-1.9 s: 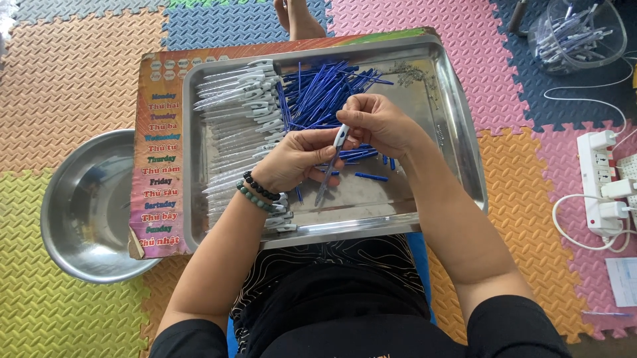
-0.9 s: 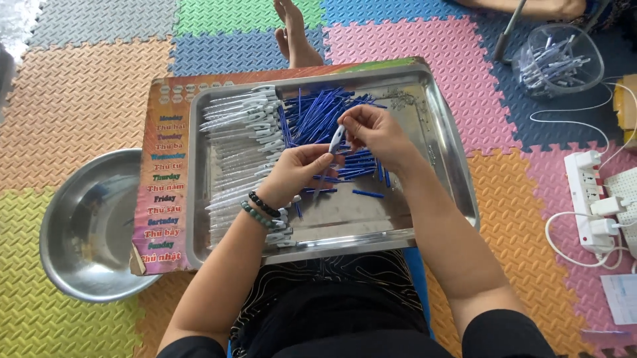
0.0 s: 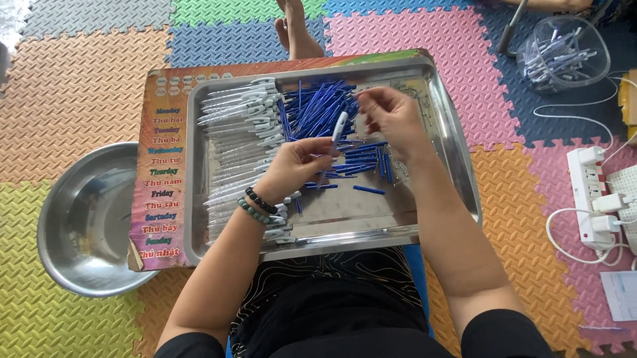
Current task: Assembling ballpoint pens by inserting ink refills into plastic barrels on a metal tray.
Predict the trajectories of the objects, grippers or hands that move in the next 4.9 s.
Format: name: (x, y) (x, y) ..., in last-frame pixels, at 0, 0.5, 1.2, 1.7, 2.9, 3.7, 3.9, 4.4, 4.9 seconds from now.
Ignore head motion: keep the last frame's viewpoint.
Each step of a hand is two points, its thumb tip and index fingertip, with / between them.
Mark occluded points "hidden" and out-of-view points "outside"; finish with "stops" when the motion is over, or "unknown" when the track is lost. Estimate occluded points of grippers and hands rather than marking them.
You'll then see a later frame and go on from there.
white and clear pen barrel: (331, 149) (117, 152) (124, 227) stops
white and clear pen barrel: hidden hidden hidden hidden (319, 148) (334, 173) (334, 170) (334, 168) (324, 153)
left hand: (329, 161)/(334, 141) (118, 177)/(102, 150) (252, 145)/(257, 139) (251, 143)/(257, 134) (320, 142)/(313, 105) (338, 167)/(339, 127) (339, 166)/(337, 124) (337, 165)/(340, 128) (325, 150)/(323, 115)
right hand: (361, 94)/(359, 99) (379, 119)/(374, 114) (382, 108)/(382, 96) (362, 110)/(363, 104) (351, 130)/(353, 128) (352, 107)/(375, 57) (358, 100)/(393, 47) (351, 106)/(373, 57) (351, 117)/(348, 115)

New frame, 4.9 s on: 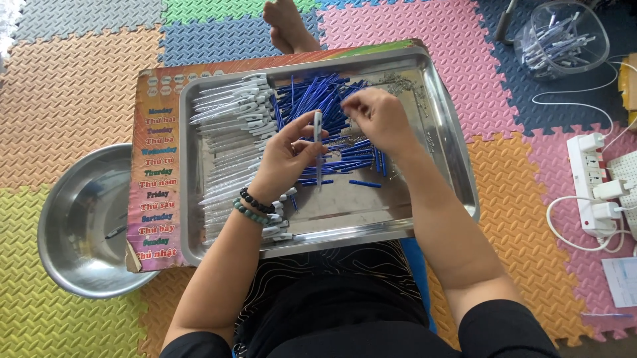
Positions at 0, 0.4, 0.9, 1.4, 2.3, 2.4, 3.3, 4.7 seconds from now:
short blue pen plunger: hidden hidden hidden (340, 133) (345, 114) (346, 114) (338, 115) hidden
left hand: (319, 146)/(316, 110) (316, 142)/(308, 103) (317, 143)/(313, 112) (319, 143)/(315, 118) (327, 154)/(332, 130) (328, 156)/(333, 130) (326, 150)/(330, 128) (319, 152)/(325, 131)
right hand: (345, 111)/(342, 109) (368, 144)/(368, 139) (368, 144)/(369, 142) (338, 130)/(339, 130) (349, 93)/(345, 87) (343, 97)/(345, 89) (340, 109)/(339, 104) (342, 101)/(347, 113)

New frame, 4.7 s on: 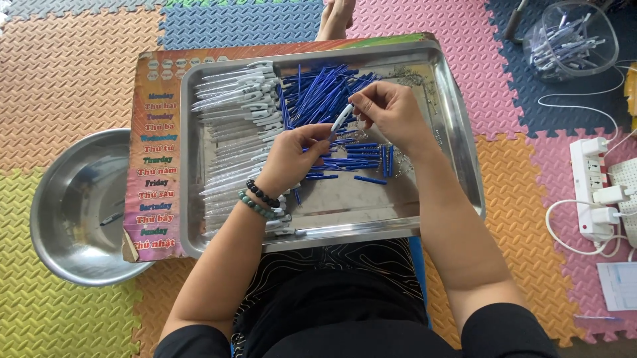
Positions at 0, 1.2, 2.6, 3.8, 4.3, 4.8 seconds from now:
left hand: (325, 145)/(332, 125) (328, 147)/(335, 128) (315, 139)/(319, 114) (234, 116)/(240, 94) (244, 112)/(246, 95) (344, 146)/(342, 110)
right hand: (351, 94)/(355, 107) (353, 97)/(362, 107) (374, 79)/(373, 83) (376, 105)/(374, 99) (370, 107)/(373, 99) (356, 100)/(363, 94)

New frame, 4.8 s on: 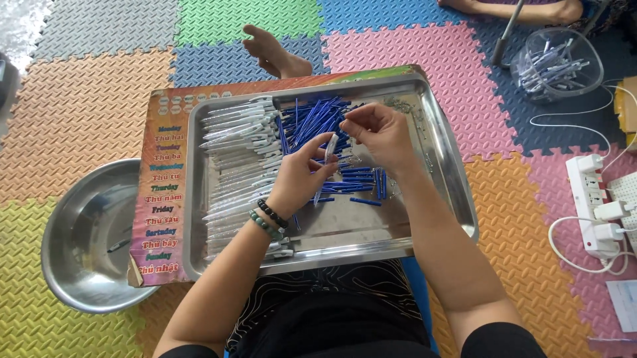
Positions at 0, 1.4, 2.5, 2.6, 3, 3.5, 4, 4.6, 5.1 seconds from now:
white and clear pen barrel: (325, 168) (310, 168) (309, 171) (309, 172) (311, 174) (317, 172) (326, 178) (316, 174) (318, 174)
long blue ink refill: hidden hidden hidden hidden (360, 140) (369, 136) (364, 111) (335, 140) hidden
left hand: (334, 169)/(331, 134) (318, 164)/(304, 127) (316, 166)/(307, 130) (316, 166)/(307, 129) (318, 168)/(310, 130) (319, 164)/(311, 129) (333, 178)/(334, 146) (325, 172)/(326, 141) (323, 173)/(327, 143)
right hand: (343, 125)/(350, 119) (354, 133)/(353, 125) (364, 137)/(369, 137) (365, 140)/(367, 136) (367, 148)/(356, 118) (367, 120)/(365, 99) (376, 97)/(382, 78) (334, 134)/(338, 132) (338, 139)/(342, 134)

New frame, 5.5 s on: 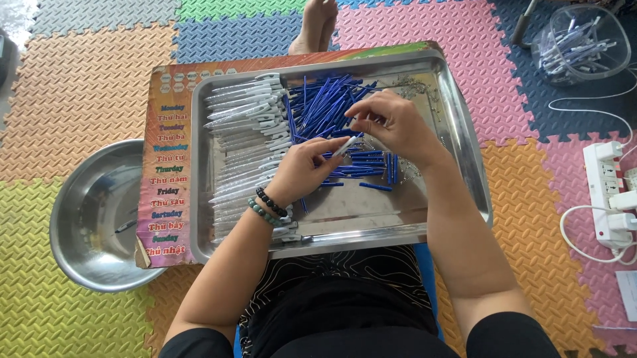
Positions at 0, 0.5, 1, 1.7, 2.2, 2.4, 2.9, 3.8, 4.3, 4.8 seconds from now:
white and clear pen barrel: (333, 159) (329, 152) (323, 152) (332, 156) (334, 156) (334, 156) (342, 156) (329, 144) stops
short blue pen plunger: (376, 114) (376, 114) (375, 118) (362, 102) (357, 107) (358, 105) (360, 112) (358, 104) (356, 110) hidden
left hand: (338, 160)/(346, 136) (334, 147)/(334, 115) (328, 144)/(316, 104) (340, 155)/(339, 125) (340, 156)/(342, 127) (339, 156)/(342, 128) (344, 163)/(348, 134) (335, 148)/(339, 127) (329, 145)/(335, 126) (330, 145)/(334, 125)
right hand: (349, 127)/(347, 115) (397, 71)/(388, 69) (380, 118)/(375, 113) (365, 95)/(366, 79) (356, 105)/(363, 90) (358, 101)/(363, 88) (362, 110)/(361, 94) (361, 94)/(362, 93) (361, 97)/(361, 102) (356, 105)/(352, 109)

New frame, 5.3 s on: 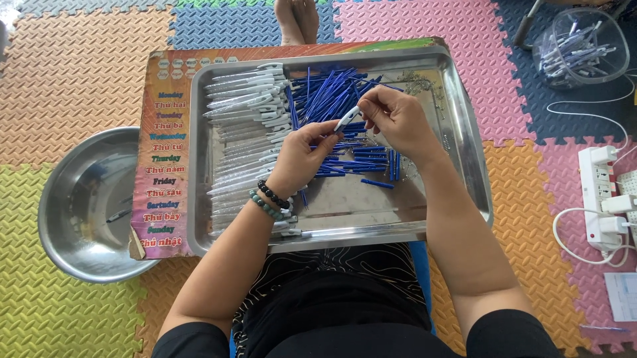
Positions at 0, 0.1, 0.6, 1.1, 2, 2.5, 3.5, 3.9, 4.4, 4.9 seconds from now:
white and clear pen barrel: (328, 137) (329, 135) (330, 141) (276, 118) hidden hidden hidden hidden hidden hidden
white and clear pen barrel: hidden hidden hidden hidden hidden hidden (338, 150) (338, 153) (339, 155) (348, 159)
long blue ink refill: hidden hidden hidden hidden (383, 133) (383, 133) (383, 133) (385, 119) (388, 100) (390, 87)
left hand: (333, 139)/(339, 119) (334, 139)/(339, 119) (331, 141)/(325, 101) (286, 128)/(273, 93) (254, 112)/(261, 98) (265, 101)/(273, 85) (340, 143)/(338, 109) (342, 146)/(338, 119) (343, 150)/(340, 125) (353, 159)/(354, 132)
right hand: (360, 100)/(359, 111) (361, 100)/(358, 107) (376, 123)/(373, 120) (373, 130)/(375, 128) (375, 113)/(376, 105) (376, 95)/(382, 90) (385, 123)/(384, 119) (395, 128)/(395, 125) (379, 105)/(386, 93) (389, 89)/(411, 51)

